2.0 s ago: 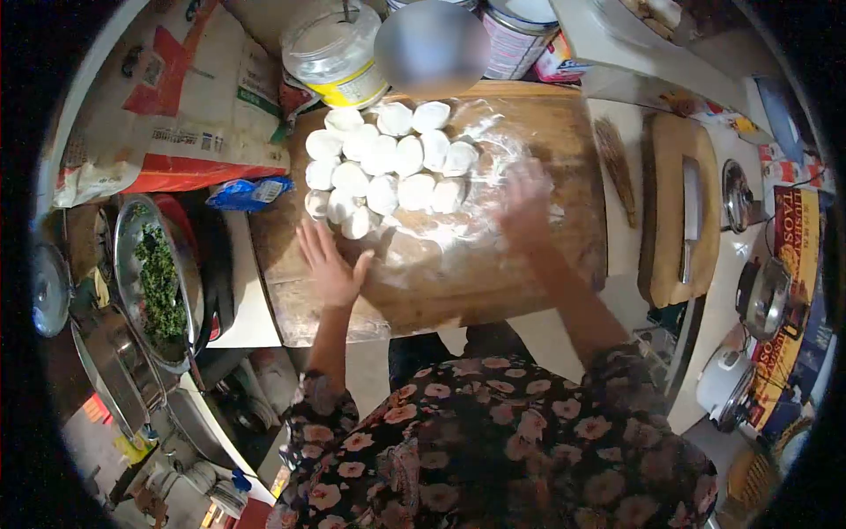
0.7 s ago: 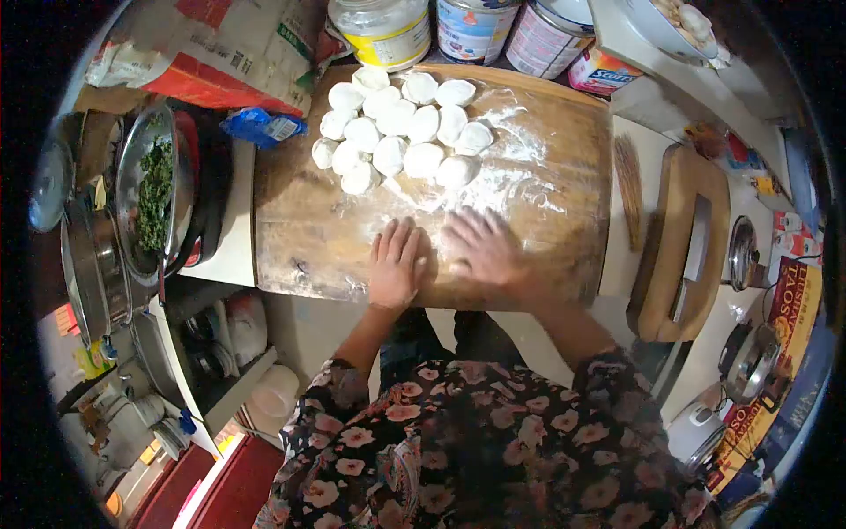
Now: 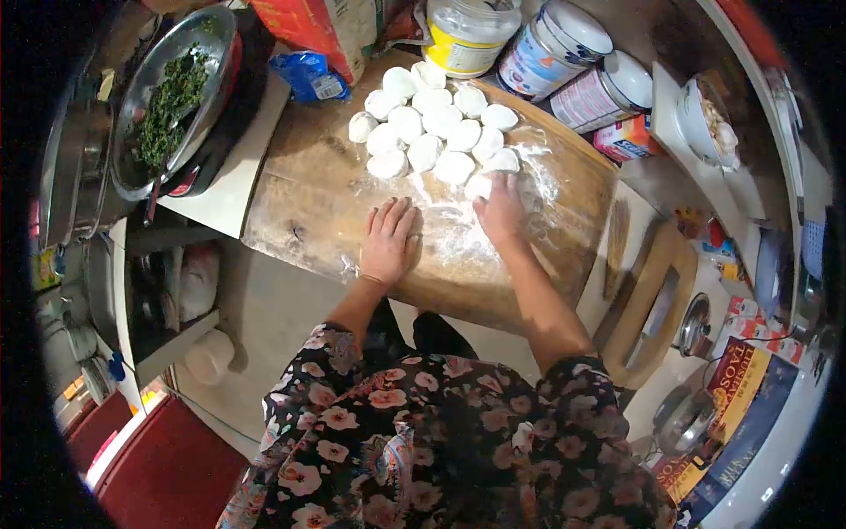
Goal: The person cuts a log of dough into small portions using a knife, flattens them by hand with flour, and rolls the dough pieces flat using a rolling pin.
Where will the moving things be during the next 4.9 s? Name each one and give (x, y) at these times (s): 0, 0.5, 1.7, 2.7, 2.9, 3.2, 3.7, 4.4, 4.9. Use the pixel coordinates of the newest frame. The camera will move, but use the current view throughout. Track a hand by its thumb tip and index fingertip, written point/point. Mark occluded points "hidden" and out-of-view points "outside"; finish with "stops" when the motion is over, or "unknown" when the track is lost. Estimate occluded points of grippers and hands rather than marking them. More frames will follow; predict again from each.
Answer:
wooden rolling pin: (550, 124) (550, 124) (550, 124) (540, 126) (540, 135) (547, 184) (534, 230) (492, 255) (491, 258)
white dough piece: (481, 186) (500, 226) (506, 230) (506, 230) (506, 230) (506, 230) (501, 252) (491, 257) (490, 254)
left hand: (413, 237)/(412, 209) (415, 237)/(414, 209) (415, 236)/(414, 207) (413, 237)/(412, 207) (413, 237)/(411, 207) (454, 245)/(456, 211) (492, 276)/(513, 257) (448, 240)/(439, 207) (445, 245)/(427, 210)
right hand: (476, 201)/(492, 175) (496, 242)/(506, 211) (535, 209)/(555, 187) (571, 174)/(582, 158) (567, 188)/(581, 180) (564, 247)/(578, 235) (561, 284)/(574, 269) (534, 255)/(554, 230) (534, 263)/(553, 235)

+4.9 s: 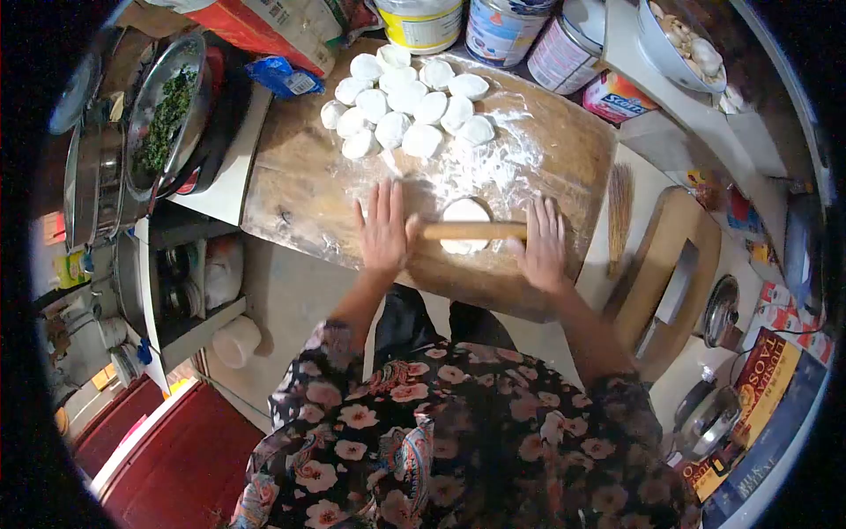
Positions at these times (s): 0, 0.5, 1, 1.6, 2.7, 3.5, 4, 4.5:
wooden rolling pin: (468, 230) (461, 232) (453, 234) (444, 254) (442, 230) (458, 234) (468, 233) (484, 207)
left hand: (413, 218)/(393, 184) (403, 216)/(371, 187) (404, 223)/(372, 194) (405, 252)/(374, 221) (386, 232)/(355, 207) (394, 226)/(363, 196) (413, 229)/(401, 189) (440, 180)/(438, 134)
right hand: (516, 234)/(536, 204) (504, 241)/(524, 203) (506, 245)/(522, 203) (505, 257)/(523, 216) (499, 227)/(510, 185) (515, 237)/(533, 201) (515, 248)/(543, 217) (534, 222)/(563, 202)

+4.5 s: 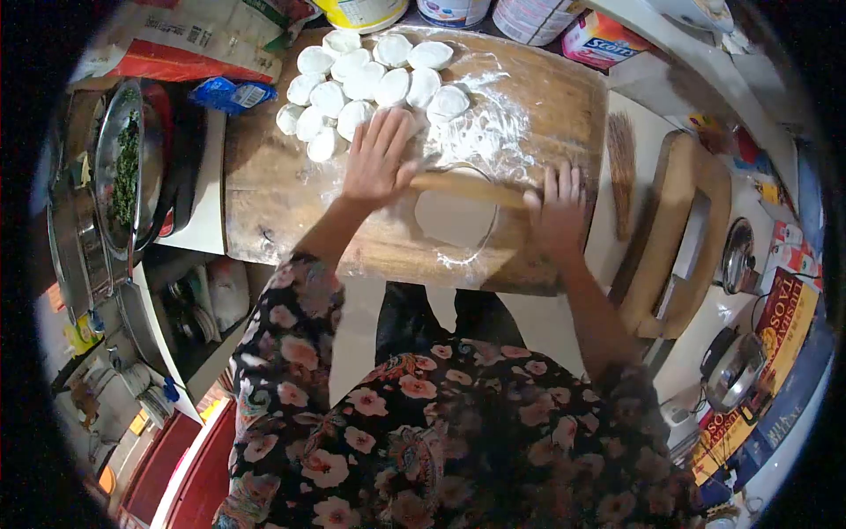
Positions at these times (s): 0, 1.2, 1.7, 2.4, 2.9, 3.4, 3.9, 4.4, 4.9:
wooden rolling pin: (471, 188) (461, 224) (521, 135) (530, 137) (536, 136) (533, 144) (526, 152) stops
white dough piece: (455, 209) (451, 213) (455, 217) (466, 213) (283, 202) (266, 202) stops
white dough piece: (325, 144) (325, 144) (325, 144) (325, 144) (325, 144) (320, 144) (343, 168) (420, 176) hidden
left hand: (417, 166)/(405, 116) (406, 246)/(380, 208) (412, 212)/(394, 203) (444, 195)/(439, 188) (266, 203)/(262, 193) (342, 144)/(313, 140) (368, 185)/(347, 150) (437, 189)/(427, 160) (451, 218)/(453, 184)
right hand: (530, 192)/(559, 164) (524, 222)/(531, 184) (555, 219)/(569, 205) (551, 213)/(566, 202) (551, 216)/(563, 211) (549, 231)/(566, 223) (546, 231)/(561, 222) (549, 230)/(564, 220) (552, 226)/(565, 215)

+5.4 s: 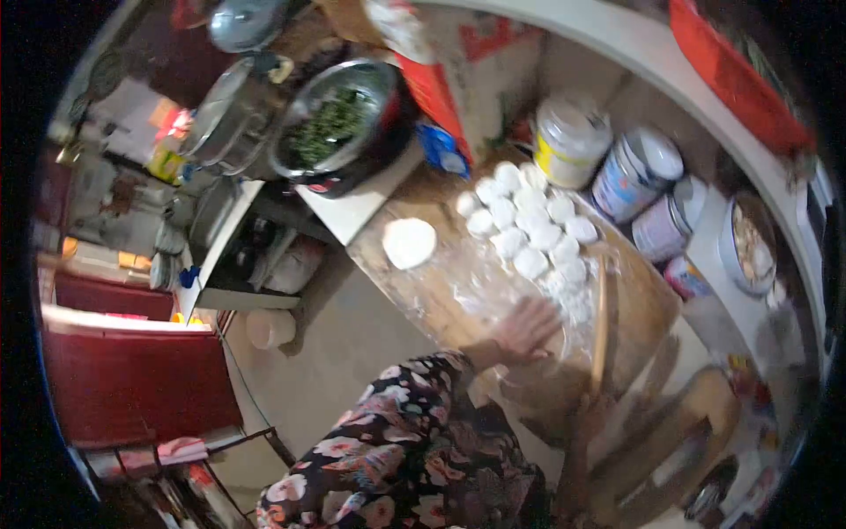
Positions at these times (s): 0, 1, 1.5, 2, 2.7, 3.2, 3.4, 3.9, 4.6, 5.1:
wooden rolling pin: (601, 328) (603, 330) (601, 332) (558, 356) (556, 352) (557, 345) (552, 357) (551, 351) (531, 369) (531, 366)
white dough piece: hidden (519, 315) (531, 316) (549, 372) (557, 352) (557, 352) (552, 355) (552, 352) stops
left hand: (545, 357)/(562, 317) (514, 323)/(522, 310) (542, 324)/(543, 295) (519, 345)/(521, 309) (518, 336)/(515, 301) (518, 313)/(511, 280) (514, 334)/(510, 297) (513, 324)/(505, 288) (488, 356)/(485, 322) (486, 351)/(485, 316)
right hand: (586, 394)/(601, 391) (586, 395)/(600, 393) (586, 395)/(600, 393) (589, 399)/(604, 388) (594, 368)/(619, 347) (599, 354)/(624, 335) (588, 375)/(614, 355) (589, 370)/(615, 352) (564, 402)/(593, 382) (568, 395)/(596, 372)

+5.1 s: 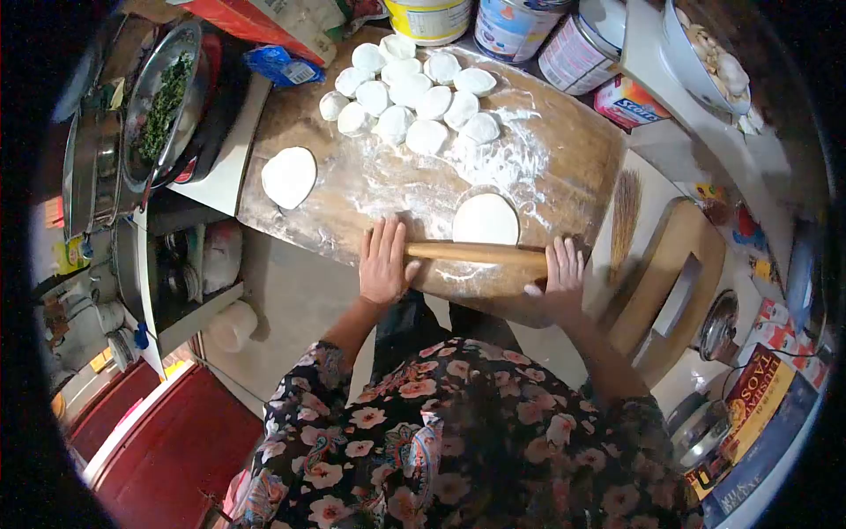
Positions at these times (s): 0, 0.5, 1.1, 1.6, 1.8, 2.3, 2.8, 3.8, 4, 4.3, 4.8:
wooden rolling pin: (473, 253) (473, 252) (485, 234) (488, 240) (491, 186) (485, 236) (528, 188) (530, 180) (529, 181) (526, 183) (526, 189)
white dough piece: (485, 224) (484, 222) (483, 222) (487, 224) (490, 216) (493, 228) (493, 224) (296, 179) stops
white dough piece: (426, 138) (426, 138) (426, 138) (426, 138) (426, 138) (426, 138) (426, 138) (426, 138) (427, 131) (440, 183) (443, 209)
left hand: (417, 255)/(398, 218) (420, 269)/(401, 233) (427, 259)/(408, 220) (427, 252)/(409, 210) (429, 163)/(396, 129) (439, 259)/(424, 221) (483, 214)/(472, 203) (359, 166)/(350, 140) (440, 157)/(441, 126) (458, 205)/(461, 179) (467, 240)/(468, 197)
right hand: (530, 270)/(553, 235) (532, 276)/(557, 236) (544, 240)/(562, 198) (543, 260)/(569, 226) (552, 196)/(574, 168) (543, 278)/(554, 262) (546, 259)/(564, 250) (551, 259)/(566, 249) (548, 258)/(563, 248) (551, 259)/(565, 252) (553, 263)/(566, 253)

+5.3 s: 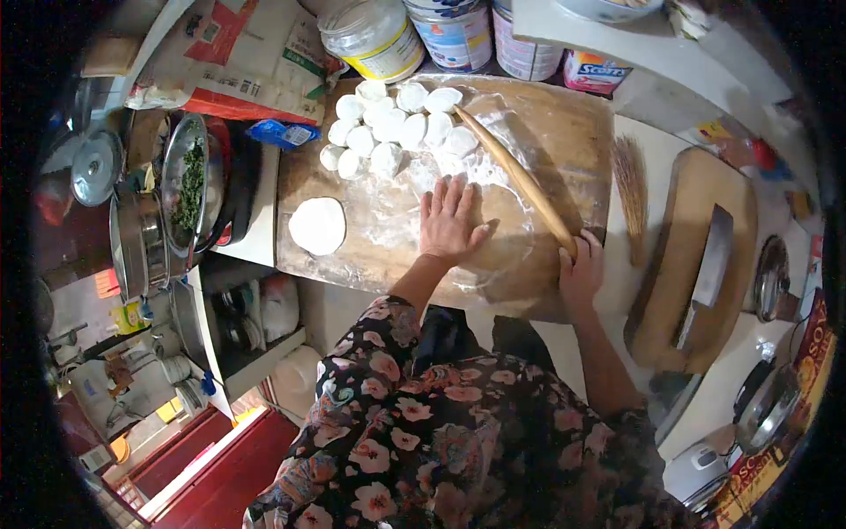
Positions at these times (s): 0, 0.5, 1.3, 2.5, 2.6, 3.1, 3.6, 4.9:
wooden rolling pin: (522, 179) (516, 185) (480, 263) (461, 212) (468, 238) (467, 239) (463, 235) (478, 274)
white dough piece: (449, 221) (471, 233) (476, 248) (467, 236) stops
left hand: (484, 226)/(468, 184) (494, 245)/(481, 205) (427, 260)/(407, 232) (402, 199)/(368, 178) (418, 237)/(387, 210) (416, 242)/(387, 215) (407, 241)/(379, 215) (442, 305)/(421, 271)
right hand: (564, 249)/(578, 239) (564, 252)/(575, 241) (538, 273)/(555, 236) (512, 189)/(529, 154) (521, 231)/(535, 194) (522, 234)/(534, 196) (523, 235)/(535, 193) (557, 264)/(555, 245)

